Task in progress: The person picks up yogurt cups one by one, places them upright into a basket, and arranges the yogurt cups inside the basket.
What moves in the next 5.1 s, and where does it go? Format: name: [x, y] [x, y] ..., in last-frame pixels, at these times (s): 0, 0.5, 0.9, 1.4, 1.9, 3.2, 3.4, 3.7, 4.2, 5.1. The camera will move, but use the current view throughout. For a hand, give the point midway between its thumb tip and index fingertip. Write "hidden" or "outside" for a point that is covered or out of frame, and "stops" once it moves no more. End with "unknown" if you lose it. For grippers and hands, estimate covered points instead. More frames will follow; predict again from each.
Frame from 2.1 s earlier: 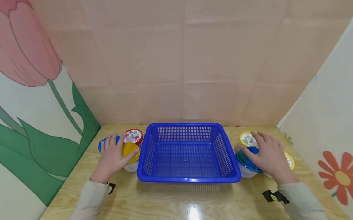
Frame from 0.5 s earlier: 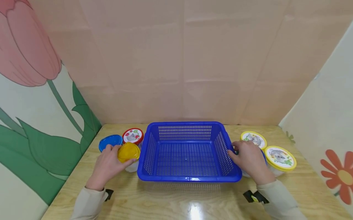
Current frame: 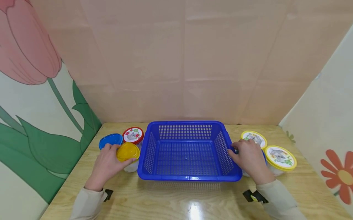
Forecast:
yogurt cup with yellow domed lid: [129, 156] [127, 152] [127, 143] [131, 132] [145, 127] [166, 133] [166, 134] [166, 135] [165, 137] [164, 138]
left hand: [133, 153] [130, 149] [131, 141] [135, 131] [148, 124] [170, 130] [171, 131] [171, 134] stops

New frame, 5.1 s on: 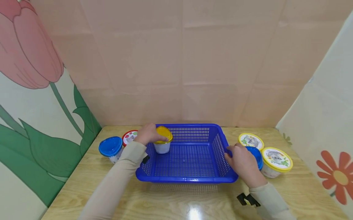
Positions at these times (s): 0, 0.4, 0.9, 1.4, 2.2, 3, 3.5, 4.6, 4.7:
left hand: [168, 137] [167, 136] [166, 136] [166, 136] [165, 135] [146, 132] [124, 138] [117, 144] [116, 145]

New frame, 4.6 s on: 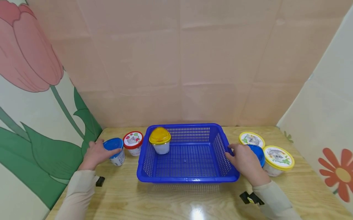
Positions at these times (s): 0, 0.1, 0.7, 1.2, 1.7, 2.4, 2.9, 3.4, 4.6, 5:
yogurt cup with blue lid: [115, 152] [115, 152] [114, 152] [115, 150] [115, 148] [119, 144] [122, 142] [127, 139] [143, 139] [149, 142]
left hand: [117, 145] [117, 146] [116, 146] [117, 144] [118, 142] [120, 139] [123, 137] [128, 134] [145, 135] [152, 137]

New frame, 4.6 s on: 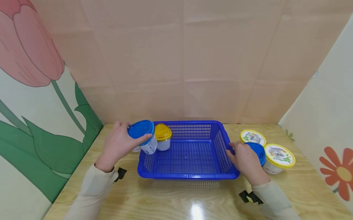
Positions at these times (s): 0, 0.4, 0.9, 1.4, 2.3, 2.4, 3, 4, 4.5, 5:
yogurt cup with blue lid: [144, 136] [150, 139] [154, 143] [154, 149] [158, 153] stops
left hand: [146, 131] [153, 134] [157, 138] [159, 143] [161, 148] stops

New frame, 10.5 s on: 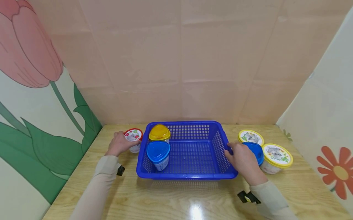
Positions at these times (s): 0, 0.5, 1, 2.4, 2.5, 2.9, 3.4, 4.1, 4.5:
yogurt cup with red-rimmed lid: [134, 141] [134, 140] [134, 138] [132, 136] [132, 135] [131, 132] [130, 131] [130, 127] [131, 125]
left hand: [138, 138] [138, 138] [139, 136] [136, 134] [136, 133] [135, 132] [135, 130] [135, 127] [136, 125]

